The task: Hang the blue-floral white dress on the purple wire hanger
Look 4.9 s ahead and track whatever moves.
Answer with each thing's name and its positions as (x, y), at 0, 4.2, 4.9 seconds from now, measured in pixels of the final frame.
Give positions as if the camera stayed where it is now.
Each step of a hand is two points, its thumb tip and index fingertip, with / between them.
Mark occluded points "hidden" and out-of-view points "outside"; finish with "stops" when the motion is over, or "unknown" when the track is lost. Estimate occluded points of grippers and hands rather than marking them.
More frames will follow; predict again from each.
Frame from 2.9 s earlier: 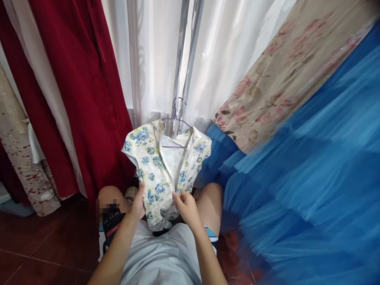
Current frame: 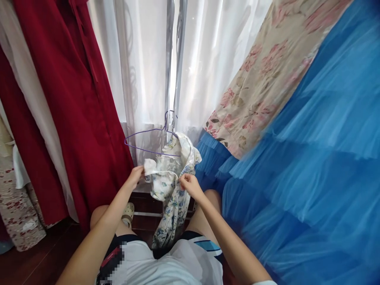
blue-floral white dress: (173, 184) (161, 174) (167, 186)
left hand: (152, 166)/(151, 170) (137, 166)/(148, 161) (155, 202)/(155, 197)
right hand: (179, 178)/(182, 183) (202, 150)/(206, 140) (179, 193)/(180, 192)

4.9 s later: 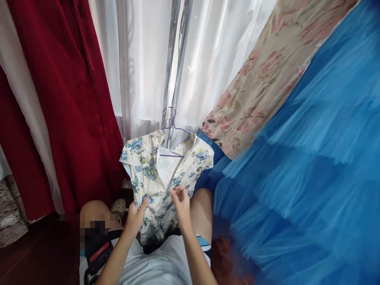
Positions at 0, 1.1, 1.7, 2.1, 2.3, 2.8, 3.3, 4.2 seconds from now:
blue-floral white dress: (161, 184) (165, 181) (163, 179) (165, 175) (167, 181) (171, 174) (175, 176) (172, 207)
left hand: (149, 199)/(149, 195) (144, 206)/(145, 203) (167, 211)/(167, 215) (166, 214)/(167, 216) (165, 178)/(167, 171) (171, 134)/(170, 136) (134, 148)/(134, 154) (176, 180)/(181, 178)
right hand: (174, 191)/(174, 190) (172, 203)/(170, 210) (178, 174)/(175, 179) (179, 138)/(177, 140) (178, 142)/(176, 147) (177, 150)/(175, 156) (190, 169)/(187, 173) (170, 192)/(168, 189)

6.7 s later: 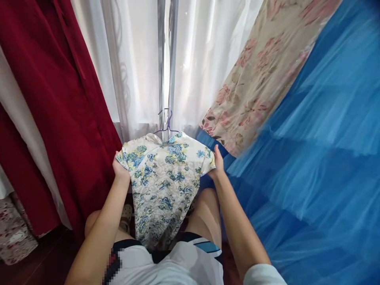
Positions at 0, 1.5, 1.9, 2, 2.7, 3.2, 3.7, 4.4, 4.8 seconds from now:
blue-floral white dress: (163, 180) hidden (152, 185) (152, 182) (154, 185) (156, 179) (160, 179) (159, 177) (159, 183)
right hand: (211, 142)/(197, 145) (192, 216)/(183, 214) (167, 204)/(172, 206) (165, 207)/(168, 210) (161, 217)/(165, 227) (161, 175)/(164, 185) (164, 148)/(166, 155) (164, 157)/(168, 162) (166, 175)/(171, 181)

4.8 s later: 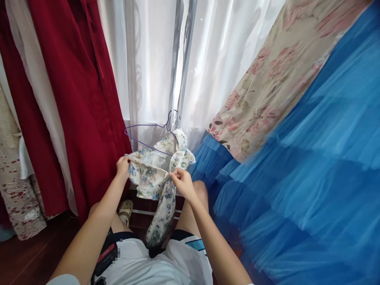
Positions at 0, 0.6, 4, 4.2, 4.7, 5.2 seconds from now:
blue-floral white dress: (163, 180) (173, 213) (162, 177) (160, 176) (163, 183) (163, 180)
left hand: (130, 152)/(130, 157) (178, 177)/(181, 177) (137, 178)/(147, 175) (147, 196)/(146, 188) (157, 213)/(157, 207) unknown

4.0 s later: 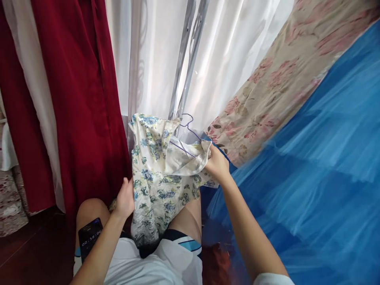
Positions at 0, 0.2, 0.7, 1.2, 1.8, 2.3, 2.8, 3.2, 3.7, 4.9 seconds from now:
blue-floral white dress: (160, 178) (158, 177) (161, 185) (161, 182) (165, 185) (170, 178) (166, 178) (168, 176) (174, 180) (182, 182)
left hand: (134, 178)/(144, 175) (143, 198)/(142, 189) (152, 215)/(152, 209) unknown
right hand: (200, 158)/(201, 143) (197, 154)/(197, 136) (199, 161)/(197, 140) (167, 203)/(170, 201) (169, 210)/(168, 218) (174, 208)/(171, 214) (172, 191)/(171, 199) (182, 144)/(180, 149) (182, 151)/(181, 156) (192, 189)/(193, 196)

